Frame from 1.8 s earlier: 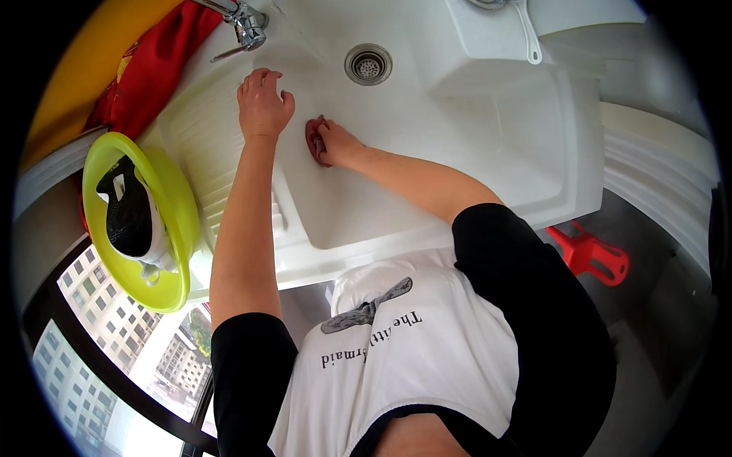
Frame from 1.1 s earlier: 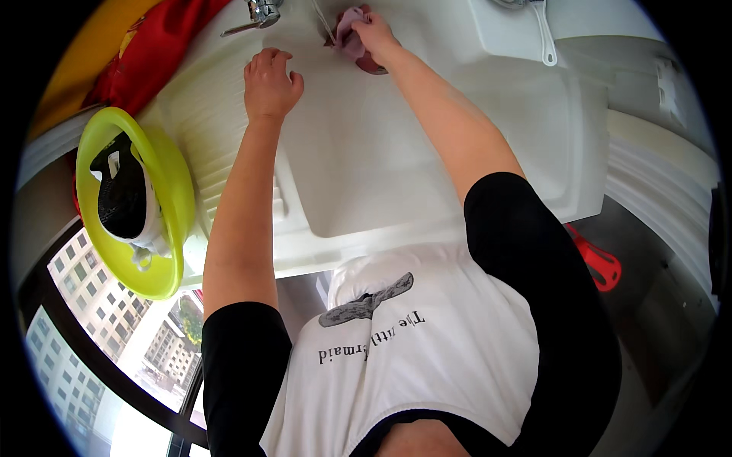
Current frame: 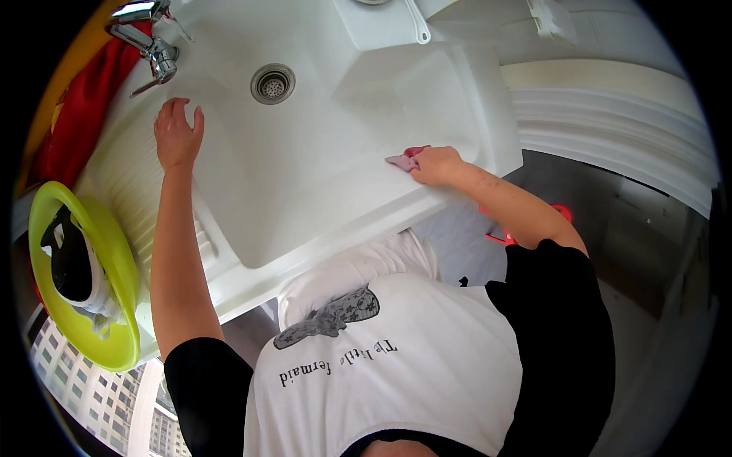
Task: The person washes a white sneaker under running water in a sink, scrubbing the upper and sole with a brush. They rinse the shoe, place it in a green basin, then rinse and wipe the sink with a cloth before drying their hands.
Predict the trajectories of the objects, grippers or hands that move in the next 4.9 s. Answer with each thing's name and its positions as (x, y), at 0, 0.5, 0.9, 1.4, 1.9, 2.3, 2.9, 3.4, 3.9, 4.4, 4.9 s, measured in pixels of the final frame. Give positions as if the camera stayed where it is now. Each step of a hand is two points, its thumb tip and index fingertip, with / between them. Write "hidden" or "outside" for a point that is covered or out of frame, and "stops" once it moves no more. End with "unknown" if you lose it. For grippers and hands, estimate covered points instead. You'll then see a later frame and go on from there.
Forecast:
pink cloth: (406, 159) (379, 112) (223, 90) (257, 109) (416, 92) (337, 120) (223, 91) (229, 109) (439, 126) (370, 154) (225, 84)
left hand: (196, 108)/(186, 100) (195, 117)/(188, 106) (196, 122)/(189, 108) (193, 123)/(188, 110) (190, 122)/(188, 109) (192, 122)/(189, 110) (194, 125)/(191, 115) (191, 123)/(190, 116) stops
right hand: (414, 171)/(422, 169) (377, 110)/(383, 103) (227, 80)/(224, 82) (264, 99)/(263, 96) (408, 99)/(408, 83) (316, 116)/(329, 105) (234, 53)/(228, 67) (230, 131)/(236, 104) (443, 131)/(437, 129) (364, 169)/(367, 164) (222, 92)/(229, 86)

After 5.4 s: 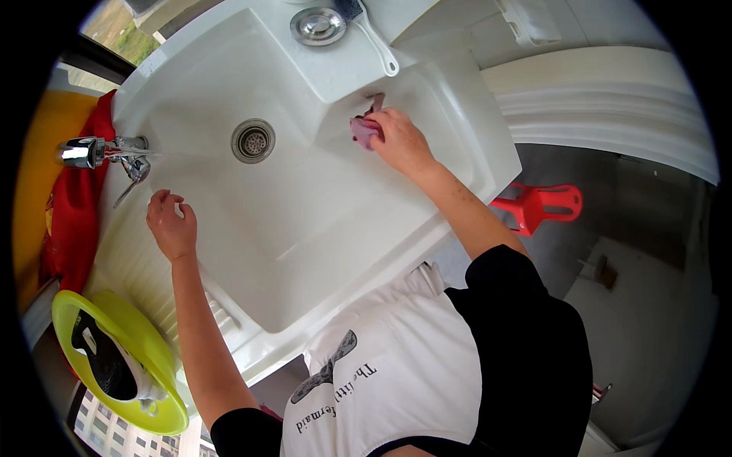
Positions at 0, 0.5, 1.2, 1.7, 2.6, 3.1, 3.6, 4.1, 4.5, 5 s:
pink cloth: (366, 128) (329, 140) (387, 152) (228, 150) (380, 151) (228, 166) (210, 166) (205, 163) (218, 158) (232, 151)
left hand: (179, 206)/(179, 202) (179, 203)/(179, 200) (181, 202)/(181, 200) (178, 205)/(179, 202) (179, 203)/(180, 201) (182, 202)/(181, 197) (196, 163)/(221, 147) (197, 163)/(209, 162) (206, 151)/(201, 139) (222, 154)/(233, 146)
right hand: (371, 138)/(368, 120) (323, 153)/(337, 130) (375, 185)/(378, 166) (248, 164)/(249, 146) (385, 159)/(388, 143) (227, 168)/(235, 152) (196, 179)/(208, 174) (205, 152)/(214, 161) (232, 151)/(231, 149) (232, 185)/(233, 181)

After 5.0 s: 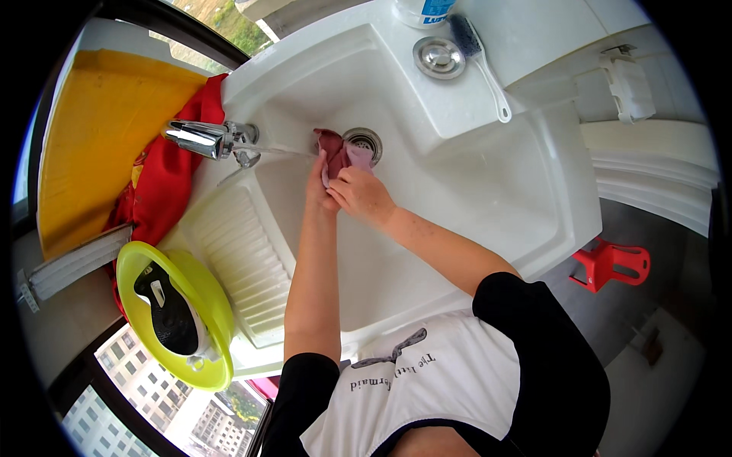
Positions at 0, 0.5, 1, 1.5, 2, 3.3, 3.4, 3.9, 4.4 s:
pink cloth: (340, 155) (323, 162) (326, 176) (321, 168) (311, 171) (330, 164) (329, 165) (324, 167) (322, 161)
left hand: (328, 156)/(340, 150) (308, 173)/(310, 154) (306, 161)/(330, 161) (306, 157)/(318, 159) (297, 163)/(315, 153) (310, 160)/(323, 150) (313, 155)/(326, 147) (342, 172)/(340, 174) (321, 150)/(334, 155)
right hand: (335, 188)/(337, 185) (337, 172)/(337, 153) (306, 202)/(314, 193) (317, 155)/(324, 167) (302, 173)/(313, 164) (318, 135)/(321, 146) (321, 129)/(316, 143) (300, 142)/(303, 145) (307, 125)/(294, 133)

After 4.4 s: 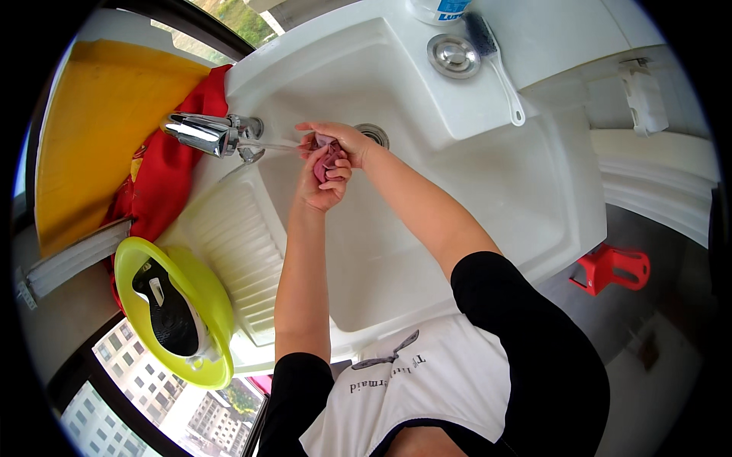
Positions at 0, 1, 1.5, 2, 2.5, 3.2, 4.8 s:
pink cloth: (327, 159) (356, 226) (368, 235) (384, 246) (371, 225) (408, 295) (419, 229)
left hand: (326, 148)/(340, 153) (349, 191)/(357, 199) (350, 200)/(355, 198) (380, 240)/(395, 248) (389, 225)/(367, 221) (411, 295)/(412, 294) (418, 246)/(420, 240)
right hand: (313, 121)/(299, 129) (258, 205)/(288, 208) (227, 173)/(257, 176) (359, 195)/(341, 199) (365, 180)/(357, 182) (383, 263)/(374, 273) (429, 228)/(431, 217)

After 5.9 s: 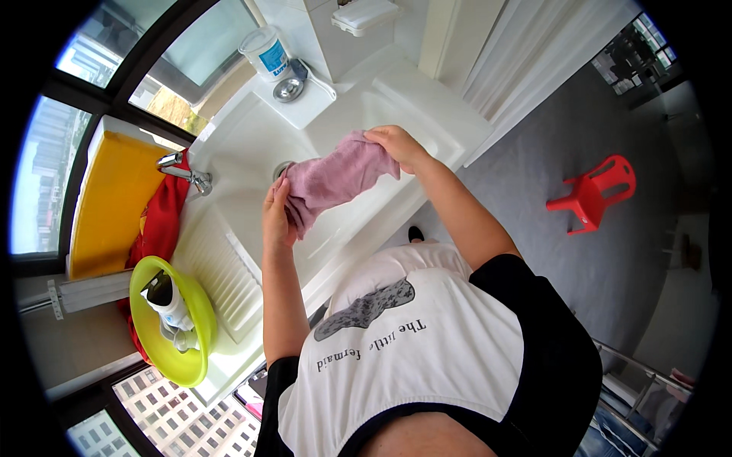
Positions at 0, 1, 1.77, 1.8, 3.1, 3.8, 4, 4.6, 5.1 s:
pink cloth: (339, 179) (359, 168) (379, 170) (381, 167) (380, 89) (371, 72) (358, 103) (412, 120) (415, 141)
left hand: (286, 181)/(293, 169) (310, 160)/(341, 147) (401, 167)/(371, 127) (399, 165)/(375, 127) (355, 114)/(343, 100) (333, 106)/(327, 95) (335, 104)/(329, 94) (338, 105)/(325, 94) (320, 117)/(313, 111)
right hand: (368, 132)/(361, 138) (329, 197)/(328, 183) (393, 142)/(368, 143) (395, 142)/(371, 142) (380, 102)/(383, 95) (363, 90)/(360, 82) (365, 91)/(363, 87) (419, 128)/(420, 124) (417, 121)/(414, 127)

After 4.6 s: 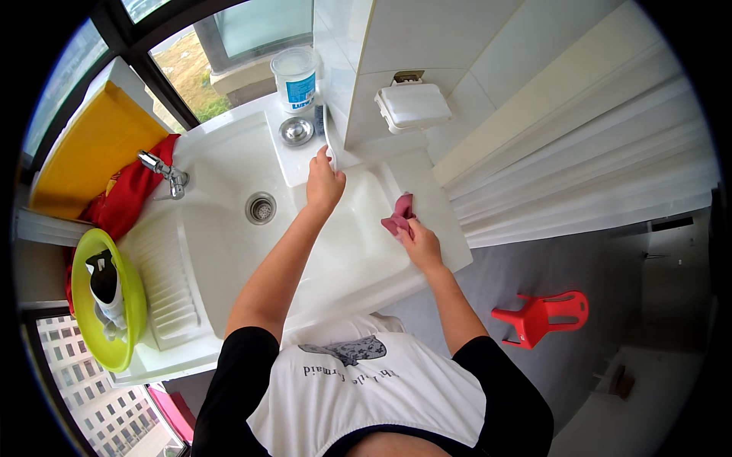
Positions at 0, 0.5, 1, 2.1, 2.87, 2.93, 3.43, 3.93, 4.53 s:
pink cloth: (399, 217) (391, 241) (387, 260) (403, 253) (321, 137) (317, 137) (268, 193) (292, 141) (341, 229)
white-handled scrub brush: (326, 135) (317, 144) (351, 200) (433, 195) stops
round metal drain cover: (296, 131) (296, 131) (296, 131) (296, 131) (262, 161) (256, 167) (230, 186) (252, 177) (292, 154)
left hand: (335, 170)/(329, 153) (312, 176)/(310, 164) (338, 237)/(339, 221) (371, 189)/(366, 191) (277, 163)/(250, 154) (270, 170)/(246, 163) (241, 186)/(227, 178) (266, 181)/(244, 170) (307, 166)/(287, 141)
right hand: (402, 229)/(404, 224) (402, 224)/(398, 226) (393, 247)/(389, 247) (429, 241)/(417, 223) (296, 148)/(312, 129) (292, 143)/(309, 126) (266, 167)/(263, 161) (287, 155)/(292, 141) (338, 217)/(330, 212)

